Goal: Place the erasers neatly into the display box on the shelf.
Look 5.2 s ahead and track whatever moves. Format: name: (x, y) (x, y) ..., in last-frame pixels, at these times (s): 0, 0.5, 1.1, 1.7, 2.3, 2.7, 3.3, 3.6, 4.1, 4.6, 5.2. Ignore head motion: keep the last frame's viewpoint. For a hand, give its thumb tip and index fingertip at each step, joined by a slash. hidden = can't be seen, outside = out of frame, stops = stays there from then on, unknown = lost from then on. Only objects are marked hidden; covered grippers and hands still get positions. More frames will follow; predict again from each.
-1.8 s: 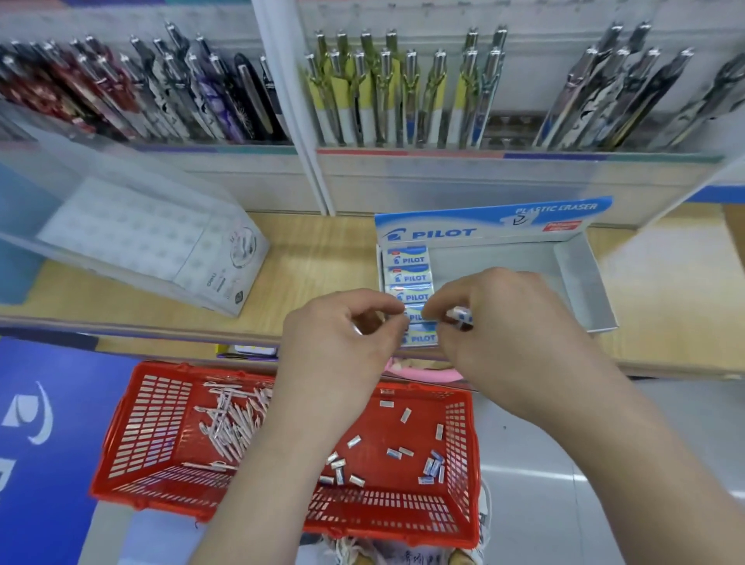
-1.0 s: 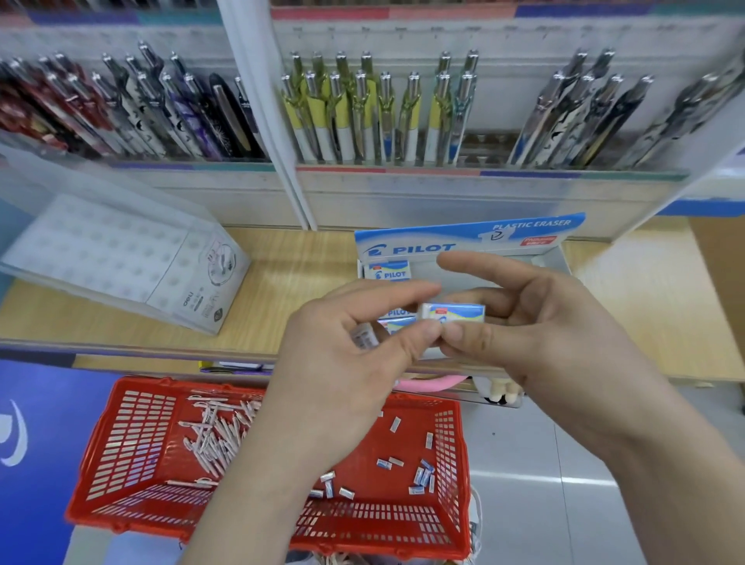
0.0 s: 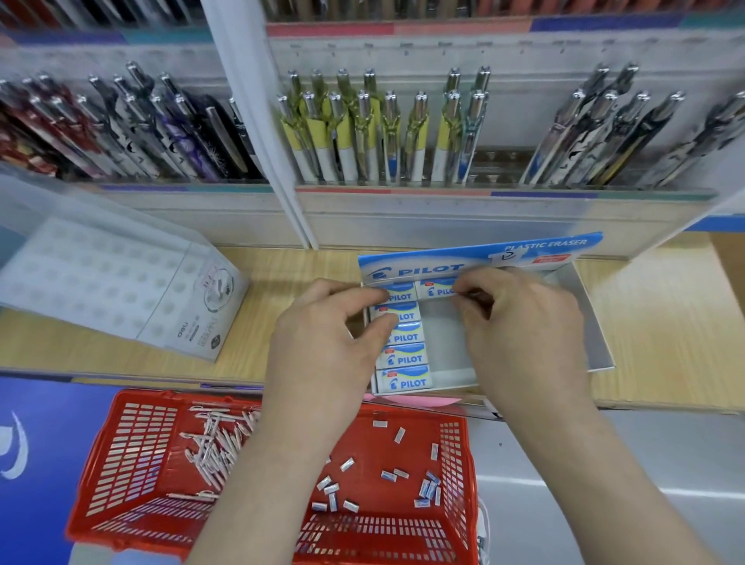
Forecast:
blue and white Pilot eraser: (374, 329) (426, 325) (454, 318) (443, 310) stops
blue and white Pilot eraser: hidden hidden hidden hidden hidden hidden hidden hidden hidden (367, 480) (328, 523)
blue and white Pilot eraser: hidden hidden hidden hidden hidden hidden hidden hidden hidden (348, 481) (299, 519)
blue and white Pilot eraser: hidden hidden hidden hidden hidden hidden hidden hidden hidden (366, 489) (360, 541)
left hand: (393, 310)/(388, 283) (421, 325)/(431, 276) (428, 286)/(438, 325) (391, 320)/(396, 301) (393, 315)/(384, 278) (365, 317)/(372, 290) (283, 551)/(298, 539) (313, 523)/(319, 508) (352, 465)/(337, 445) (349, 474)/(353, 480) (304, 529)/(312, 503)
right hand: (460, 302)/(456, 292) (430, 339)/(430, 313) (458, 320)/(456, 310) (458, 300)/(456, 295) (447, 314)/(454, 290) (483, 307)/(466, 284) (369, 505)/(357, 510) (387, 498)/(383, 486) (388, 482)/(383, 466) (367, 474)/(353, 469) (327, 509)/(342, 501)

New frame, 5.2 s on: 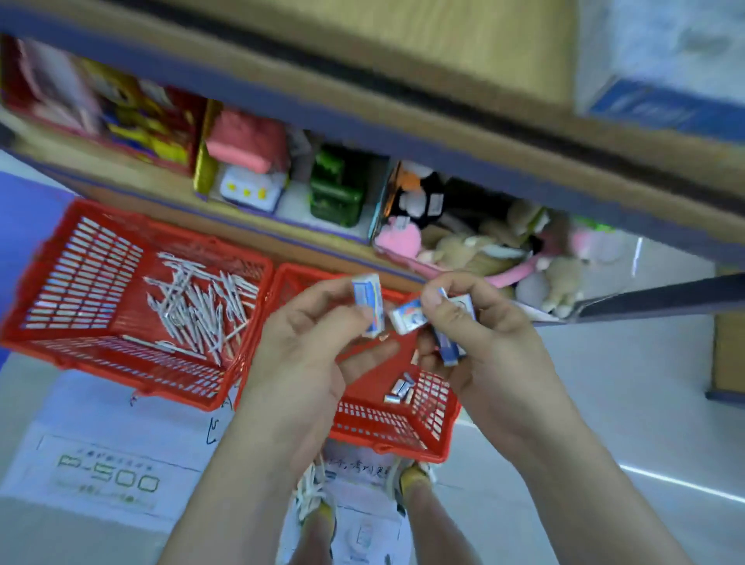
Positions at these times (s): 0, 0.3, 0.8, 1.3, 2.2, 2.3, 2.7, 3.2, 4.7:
blue and white Pilot eraser: (410, 316) (630, 246) outside (744, 30) outside outside outside stops
blue and white Pilot eraser: (460, 310) (739, 263) outside outside outside outside outside outside hidden
blue and white Pilot eraser: (369, 304) (506, 272) outside outside outside outside outside outside outside
blue and white Pilot eraser: (447, 346) (599, 298) outside outside outside outside outside outside outside
left hand: (378, 314)/(389, 290) (681, 292)/(619, 251) outside (711, 1)/outside outside outside outside outside outside
right hand: (410, 301)/(423, 302) (687, 234)/(646, 249) outside (738, 56)/outside outside outside outside outside outside

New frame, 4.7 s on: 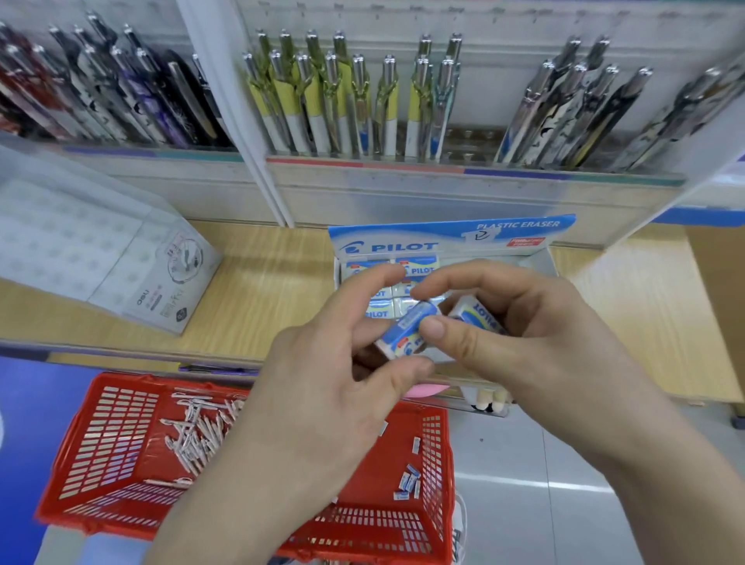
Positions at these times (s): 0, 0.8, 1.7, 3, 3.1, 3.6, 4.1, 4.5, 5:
blue and white Pilot eraser: (407, 331) (426, 347) stops
blue and white Pilot eraser: (476, 317) (485, 326) (466, 323) (468, 266) stops
left hand: (445, 363)/(436, 272) (373, 318)/(374, 300) (457, 328)/(486, 271) (356, 283)/(346, 264) (356, 283)/(348, 263) (323, 274)/(328, 263) (265, 477)/(275, 472) (303, 499)/(305, 494) (315, 468)/(318, 451)
right hand: (425, 333)/(411, 303) (446, 324)/(448, 339) (469, 334)/(454, 244) (488, 274)/(483, 255) (489, 270)/(483, 253) (496, 264)/(491, 269) (363, 469)/(360, 476) (385, 497)/(392, 495) (398, 477)/(407, 456)

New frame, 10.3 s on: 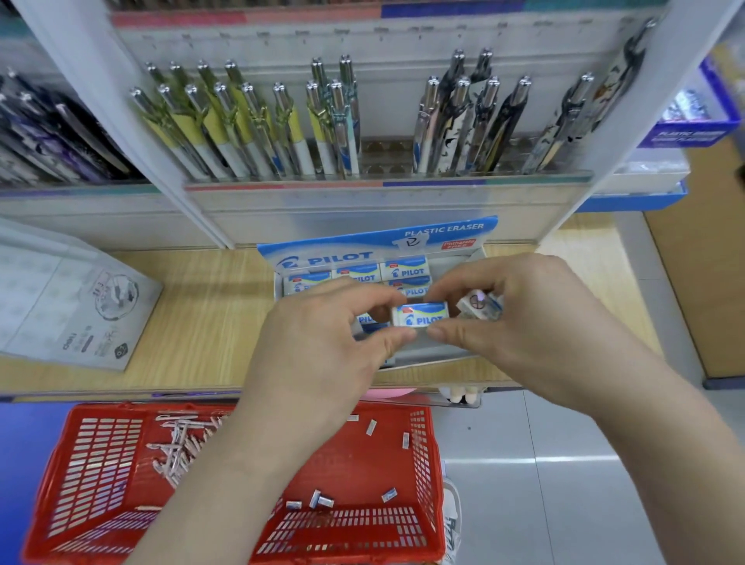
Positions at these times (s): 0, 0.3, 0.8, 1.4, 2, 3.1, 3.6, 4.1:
blue and white Pilot eraser: hidden hidden hidden (461, 311) (444, 331) (419, 328) stops
blue and white Pilot eraser: (370, 327) (373, 327) (370, 335) (365, 348) (353, 350) (363, 335) (386, 339) (416, 345)
blue and white Pilot eraser: hidden hidden hidden (498, 342) (517, 379) hidden (474, 422) (515, 412)
blue and white Pilot eraser: (480, 305) (454, 305) (471, 289) (522, 342) hidden hidden hidden (530, 358)
left hand: (420, 328)/(412, 300) (416, 318)/(405, 288) (417, 307)/(409, 288) (458, 337)/(436, 316) (448, 339)/(452, 296) (378, 325)/(409, 294) (425, 350)/(470, 259) (437, 355)/(437, 327)
right hand: (422, 326)/(419, 298) (413, 303)/(419, 277) (411, 297)/(473, 283) (498, 235)/(455, 298) (449, 322)/(420, 324) (429, 300)/(436, 302) (404, 342)/(397, 360) (430, 360)/(425, 314)

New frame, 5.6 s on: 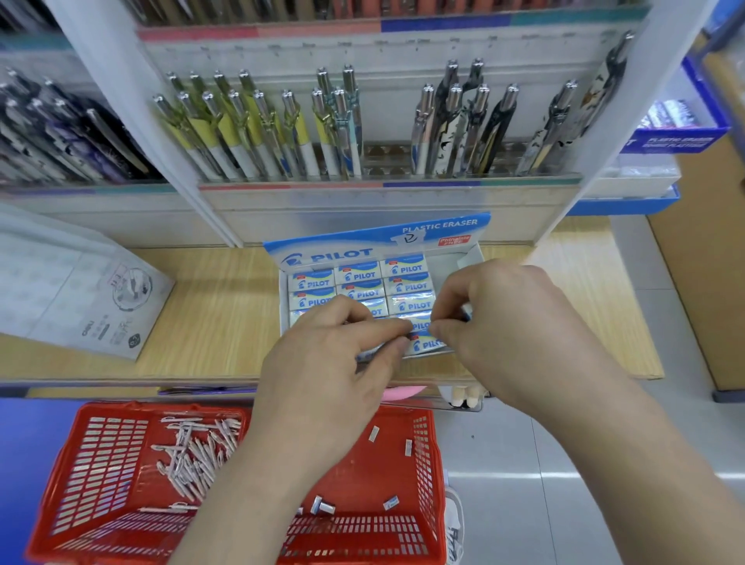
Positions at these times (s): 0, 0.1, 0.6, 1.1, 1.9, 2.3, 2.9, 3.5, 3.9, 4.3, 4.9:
blue and white Pilot eraser: hidden hidden (498, 321) (463, 301) (462, 282) (456, 268) (456, 259) stops
blue and white Pilot eraser: hidden hidden (529, 336) (529, 360) (559, 302) hidden hidden (501, 273) (493, 301) (460, 282) (457, 282)
left hand: (411, 337)/(416, 312) (419, 341)/(418, 317) (401, 351)/(406, 336) (458, 325)/(469, 292) (449, 297)/(457, 271) (447, 284)/(439, 269) (444, 285)/(456, 275) (507, 297)/(501, 278) (480, 310)/(488, 268) (462, 290)/(456, 270) (449, 289)/(448, 278)
right hand: (425, 314)/(430, 321) (419, 317)/(431, 319) (481, 284)/(472, 258) (489, 286)/(452, 265) (488, 282)/(481, 273) (465, 284)/(451, 280) (456, 266)/(491, 272) (525, 272)/(515, 228) (492, 292)/(487, 289) (498, 285)/(496, 277) (473, 297)/(458, 284)

